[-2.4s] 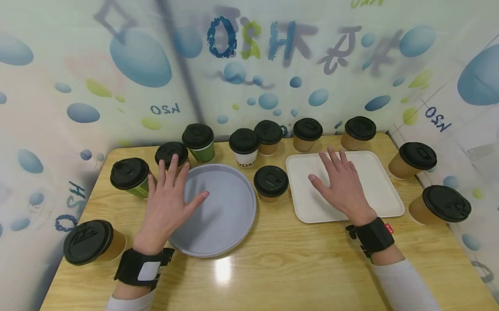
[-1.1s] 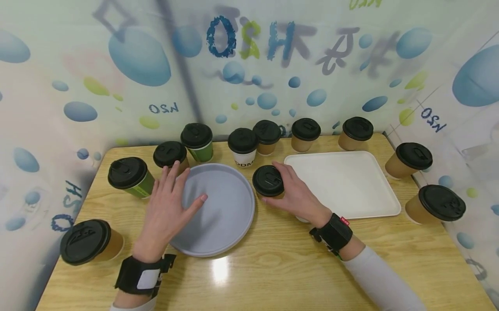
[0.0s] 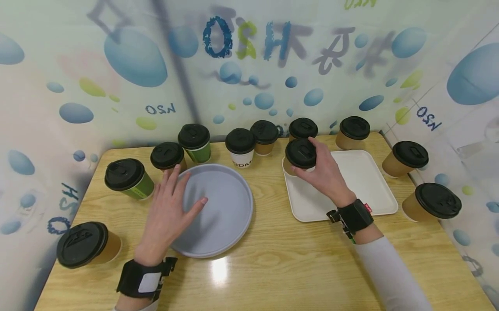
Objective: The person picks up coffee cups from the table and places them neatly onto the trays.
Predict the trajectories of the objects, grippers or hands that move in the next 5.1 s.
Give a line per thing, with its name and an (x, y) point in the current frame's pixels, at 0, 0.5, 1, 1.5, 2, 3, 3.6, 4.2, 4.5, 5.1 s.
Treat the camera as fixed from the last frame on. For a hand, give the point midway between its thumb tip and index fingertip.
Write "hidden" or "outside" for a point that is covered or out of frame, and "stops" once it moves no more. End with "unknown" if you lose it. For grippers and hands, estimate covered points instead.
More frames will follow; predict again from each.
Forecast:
right hand: (297, 153) (298, 153) (297, 152) (316, 155) (336, 158) (351, 147) (357, 125) (351, 125) (352, 126) (355, 133)

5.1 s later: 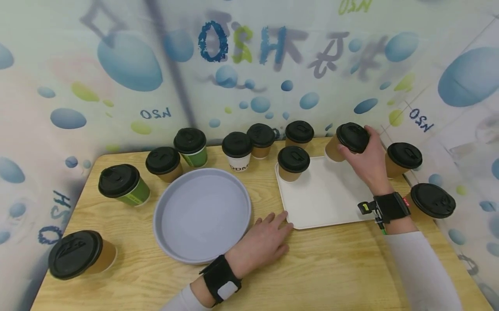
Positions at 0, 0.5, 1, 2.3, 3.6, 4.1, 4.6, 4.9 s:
brown paper cup with black lid: (349, 142) (339, 154) (329, 156) (322, 157) stops
left hand: (285, 237) (279, 214) (283, 221) (281, 222) stops
right hand: (350, 135) (341, 148) (330, 152) (321, 153) (327, 155) (366, 152) (414, 157) (422, 169)

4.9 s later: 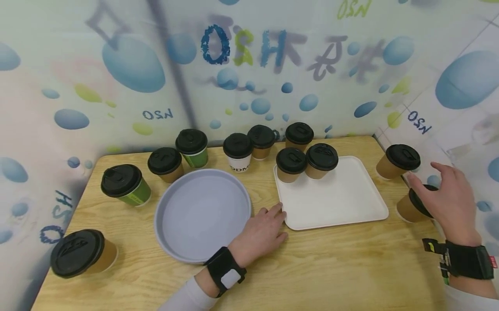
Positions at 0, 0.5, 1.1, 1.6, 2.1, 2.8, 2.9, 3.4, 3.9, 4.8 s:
brown paper cup with black lid: (414, 205) (416, 203) (414, 199) (396, 183) (362, 167) (359, 167) (359, 167) (358, 165) (354, 161) (354, 161)
right hand: (420, 170) (413, 184) (411, 186) (390, 170) (354, 158) (359, 158) (366, 161) (362, 167) (364, 165) (418, 155)

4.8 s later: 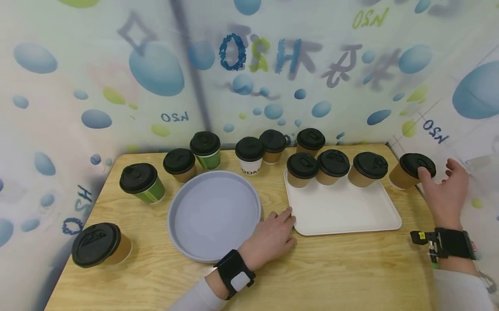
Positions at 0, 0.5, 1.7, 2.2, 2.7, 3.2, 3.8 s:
brown paper cup with black lid: (412, 170) (411, 170) (421, 170) (417, 175) (386, 183) (348, 187) (319, 192)
right hand: (433, 165) (419, 162) (425, 165) (422, 171) (388, 179) (348, 186) (317, 193)

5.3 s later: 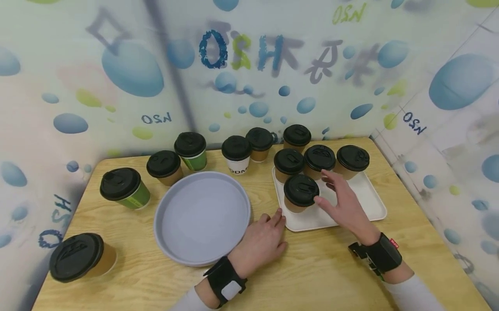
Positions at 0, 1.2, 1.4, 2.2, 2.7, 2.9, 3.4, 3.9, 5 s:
brown paper cup with black lid: (296, 137) (296, 137) (296, 137) (296, 137) (296, 137) (296, 137) (293, 140) (293, 139) (334, 125)
white rectangular tray: (329, 194) (339, 190) (345, 189) stops
left hand: (281, 230) (280, 233) (279, 235) (278, 238) stops
right hand: (315, 184) (381, 191) (386, 188) (381, 166) (314, 130) (296, 129) (283, 134) (284, 133) (330, 118)

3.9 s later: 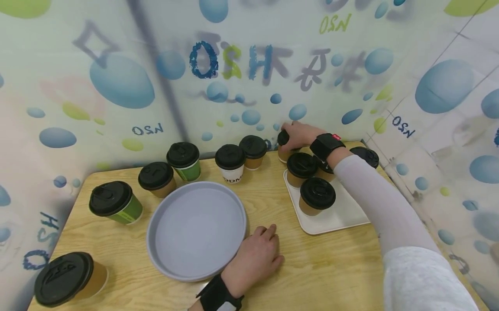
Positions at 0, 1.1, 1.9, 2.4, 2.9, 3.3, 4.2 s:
brown paper cup with black lid: (286, 145) (325, 130) (370, 178) (354, 193) (350, 192) stops
left hand: (275, 248) (276, 248) (298, 247) stops
right hand: (277, 140) (321, 124) (362, 173) (347, 190) (341, 189) (338, 189) (341, 164)

